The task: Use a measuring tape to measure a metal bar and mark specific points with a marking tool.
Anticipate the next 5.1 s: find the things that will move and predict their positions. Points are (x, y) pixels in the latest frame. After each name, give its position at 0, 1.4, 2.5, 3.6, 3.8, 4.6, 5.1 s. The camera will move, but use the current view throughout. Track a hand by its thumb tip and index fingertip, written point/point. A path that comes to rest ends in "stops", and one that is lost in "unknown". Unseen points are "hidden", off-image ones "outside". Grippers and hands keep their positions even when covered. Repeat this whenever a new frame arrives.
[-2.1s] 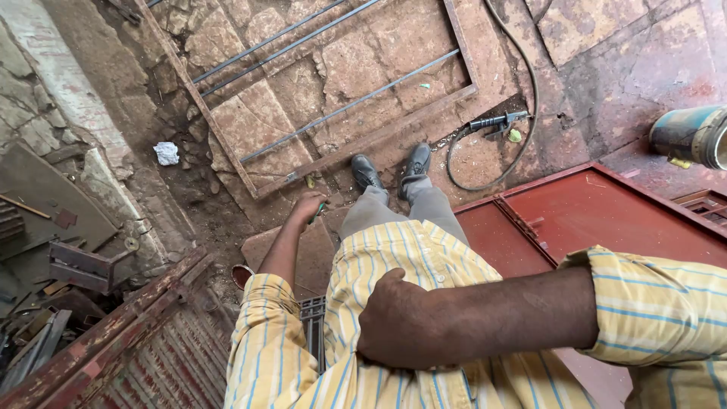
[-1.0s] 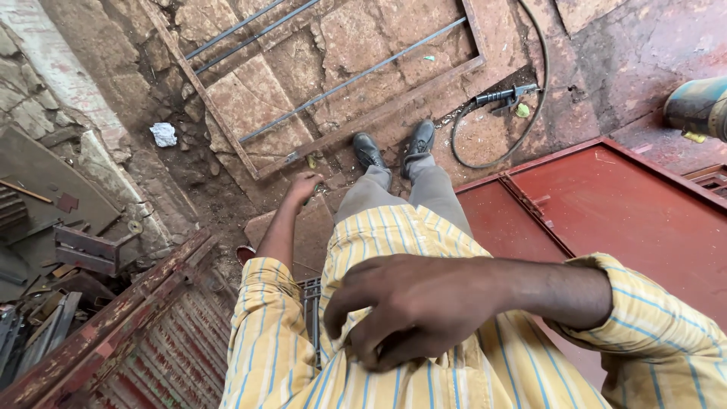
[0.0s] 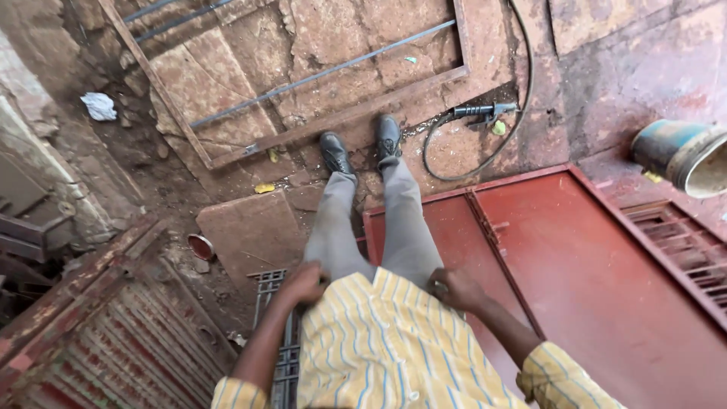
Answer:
steel measuring tape: hidden (412, 91) (343, 77) stops
small white chalk stick: hidden (429, 85) (442, 78) (431, 79) stops
left hand: (326, 287)/(327, 281) (435, 92)/(414, 55) (342, 77)/(337, 75) (342, 77)/(338, 72) (344, 78)/(338, 74) (346, 79)/(335, 84) (347, 78)/(335, 83)
right hand: (433, 292)/(431, 285) (414, 94)/(415, 92) (442, 80)/(443, 63) (430, 79)/(430, 73) stops

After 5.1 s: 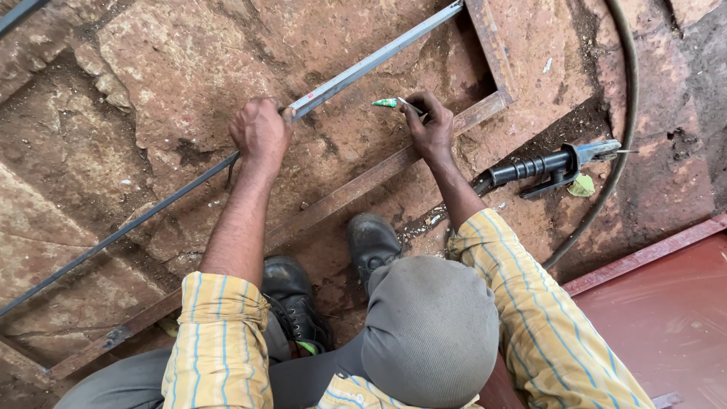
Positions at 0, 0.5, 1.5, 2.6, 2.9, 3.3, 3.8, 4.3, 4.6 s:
steel measuring tape: (285, 110) (287, 109) (289, 109) (292, 109) (293, 108) (294, 105) (295, 104) (300, 101) (300, 100)
small white chalk stick: (404, 102) (404, 102) (441, 20) (406, 43) (404, 44) (401, 114) (379, 126) stops
left hand: (288, 110)/(270, 118) (285, 108)/(272, 118) (292, 108)/(273, 119) (291, 108)/(275, 117) (292, 110)/(276, 118) (293, 105)/(275, 116) (296, 104)/(281, 111) (297, 100)/(281, 112) (300, 100)/(283, 112)
right hand: (405, 104)/(406, 103) (405, 104)/(406, 102) (448, 19)/(442, 14) (412, 47)/(407, 39) (411, 40)/(405, 39) (405, 108)/(396, 114) (382, 138)/(376, 129) stops

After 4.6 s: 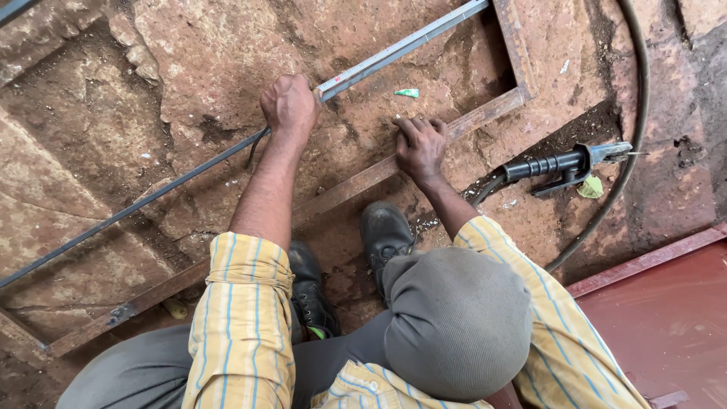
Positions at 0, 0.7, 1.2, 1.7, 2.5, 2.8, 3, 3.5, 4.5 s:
steel measuring tape: (316, 90) (252, 112) (249, 127) (250, 126) (250, 126) (250, 125) (250, 125) (249, 125) (255, 123)
left hand: (316, 89)/(298, 100) (251, 111)/(236, 112) (253, 131)/(229, 139) (252, 131)/(233, 136) (254, 130)/(236, 133) (253, 130)/(235, 135) (253, 129)/(235, 133) (251, 126)/(237, 129) (257, 126)/(239, 132)
right hand: (401, 132)/(396, 120) (398, 133)/(393, 123) (395, 131)/(393, 122) (395, 129)/(391, 120) (395, 129)/(391, 121) (394, 130)/(391, 122) (396, 130)/(391, 121) (395, 130)/(390, 121) (398, 116)/(397, 113)

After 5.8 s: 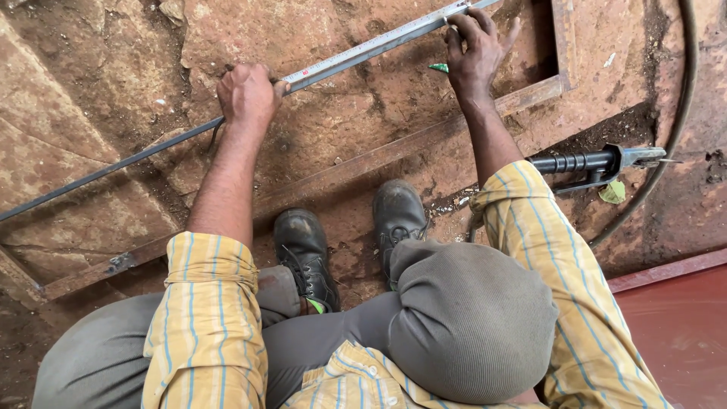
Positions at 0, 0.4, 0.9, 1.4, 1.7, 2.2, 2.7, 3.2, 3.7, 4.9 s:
small white chalk stick: (448, 22) (446, 22) (447, 22) (447, 23) (447, 23) (446, 22) (408, 37) (406, 39) (415, 64) (415, 66)
right hand: (448, 28)/(448, 20) (447, 25)/(444, 19) (448, 26)/(444, 21) (449, 28)/(445, 22) (447, 30)/(445, 23) (447, 34)/(445, 21) (413, 44)/(408, 36) (413, 38)/(407, 35) (423, 66)/(413, 60) (430, 67)/(420, 73)

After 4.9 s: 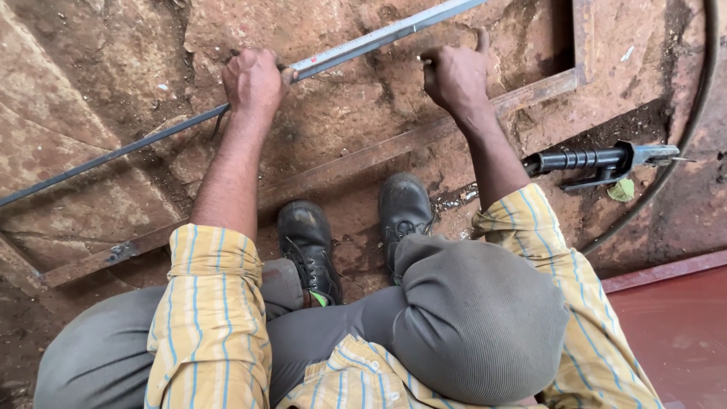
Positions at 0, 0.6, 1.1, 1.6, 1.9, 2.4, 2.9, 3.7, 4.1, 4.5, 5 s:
small white chalk stick: (421, 59) (449, 20) (448, 18) (449, 16) (450, 16) (445, 19) (439, 23) (434, 19) (434, 20) (442, 20) (454, 20)
right hand: (436, 60)/(426, 67) (454, 27)/(448, 16) (455, 23)/(449, 15) (457, 21)/(450, 12) (461, 16)/(450, 11) (464, 20)/(454, 28) (443, 31)/(438, 19) (441, 32)/(435, 15) (442, 31)/(436, 14) (457, 42)/(449, 4) (461, 47)/(453, 3)

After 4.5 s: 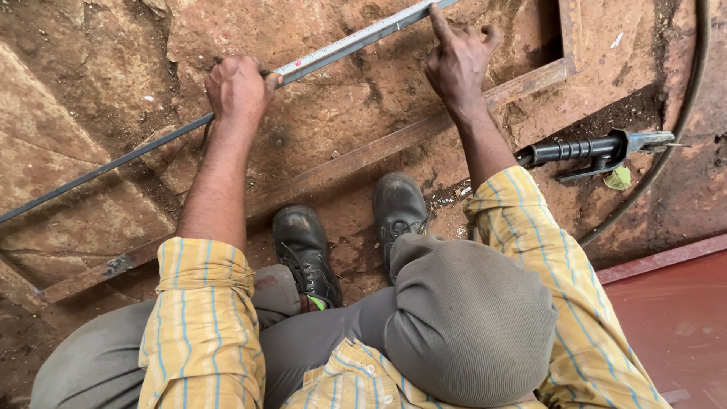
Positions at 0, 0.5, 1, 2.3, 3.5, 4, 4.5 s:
small white chalk stick: (428, 16) (440, 15) (451, 15) (430, 10) (475, 19) (458, 17) (441, 15)
right hand: (445, 38)/outside (448, 43)/outside (451, 19)/outside (444, 14)/(432, 15) (484, 18)/(479, 15) unknown

